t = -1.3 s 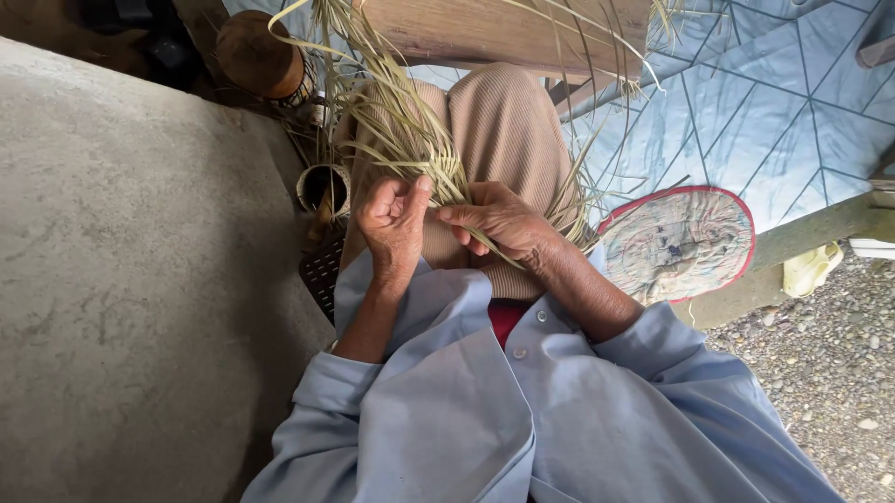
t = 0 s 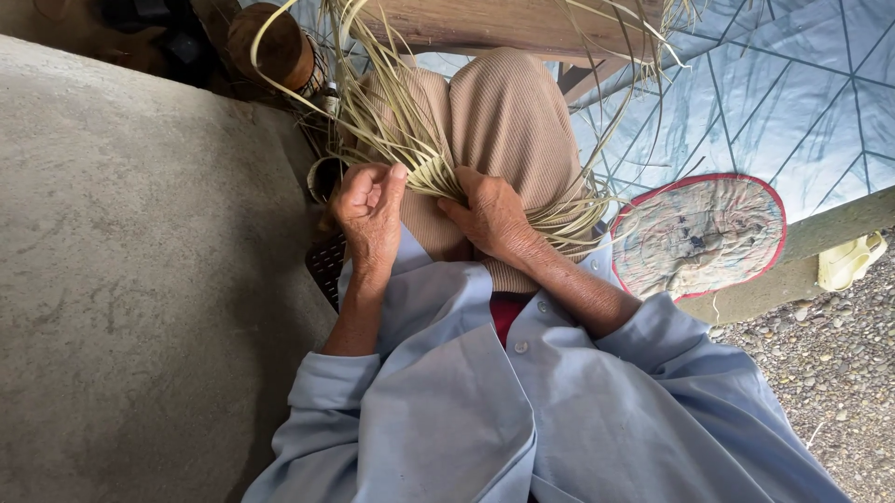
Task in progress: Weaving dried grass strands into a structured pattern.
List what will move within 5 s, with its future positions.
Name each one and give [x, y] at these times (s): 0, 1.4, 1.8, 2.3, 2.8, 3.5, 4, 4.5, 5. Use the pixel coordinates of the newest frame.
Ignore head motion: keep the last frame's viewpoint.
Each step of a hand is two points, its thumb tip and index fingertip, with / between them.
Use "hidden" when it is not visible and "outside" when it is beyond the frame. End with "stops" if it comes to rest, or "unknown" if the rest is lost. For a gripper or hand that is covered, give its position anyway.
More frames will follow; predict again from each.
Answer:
partly woven bundle of dried grass: [431, 170] [436, 171] [426, 154] [419, 162] [402, 164] [408, 159] stops
left hand: [400, 170]/[396, 178] [307, 7]/[300, 40] [271, 62]/[231, 68] [418, 145]/[404, 143] [392, 141]/[383, 139] [403, 141]/[391, 130] [409, 151]/[395, 133] outside [378, 163]/[375, 163]
right hand: [441, 204]/[461, 197] [465, 203]/[481, 205] [452, 195]/[466, 213] [435, 206]/[444, 221] [434, 207]/[436, 209] [449, 208]/[449, 218] [478, 226]/[508, 172] [439, 208]/[462, 204] [431, 205]/[452, 223]

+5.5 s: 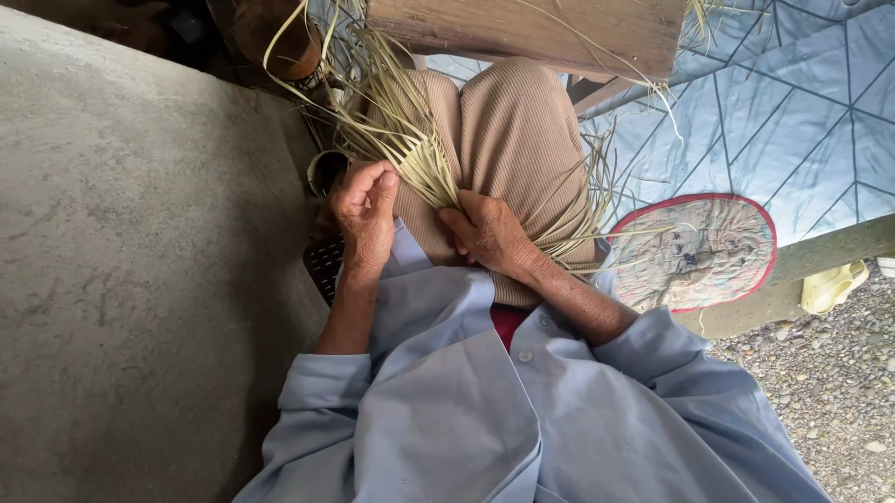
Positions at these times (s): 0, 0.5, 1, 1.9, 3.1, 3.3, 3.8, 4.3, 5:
partly woven bundle of dried grass: [422, 163] [422, 165] [421, 163] [415, 158] [422, 161] [423, 161] [422, 155] [436, 153] [431, 145]
left hand: [393, 171]/[395, 168] [395, 170]/[392, 166] [395, 171]/[391, 167] [391, 172]/[390, 167] [399, 170]/[396, 162] [399, 169]/[395, 163] [405, 164]/[400, 161] [413, 153]/[405, 160] [409, 150]/[400, 160]
right hand: [441, 214]/[458, 232] [441, 217]/[457, 231] [445, 216]/[461, 185] [449, 214]/[430, 170] [449, 210]/[442, 163] [447, 210]/[442, 163] [447, 211]/[445, 160] [510, 107]/[500, 103] outside

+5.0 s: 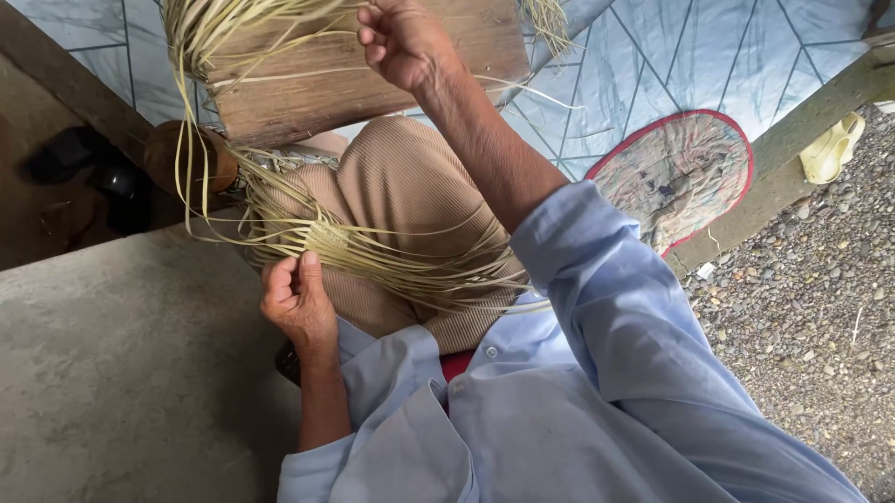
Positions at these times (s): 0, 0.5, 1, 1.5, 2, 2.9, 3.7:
partly woven bundle of dried grass: [330, 239] [330, 245] [331, 244] [329, 246] [328, 246] [317, 262] [317, 262]
single dried grass strand: hidden [323, 46] [330, 83] [339, 137] [353, 186] [375, 265] [365, 259]
left hand: [308, 257]/[306, 267] [308, 259]/[307, 270] [308, 259]/[308, 269] [308, 260]/[307, 270] [307, 262]/[305, 268] [343, 294]/[335, 278] [280, 296]/[283, 295]
right hand: outside/[374, 7] [382, 39]/[382, 51] unknown

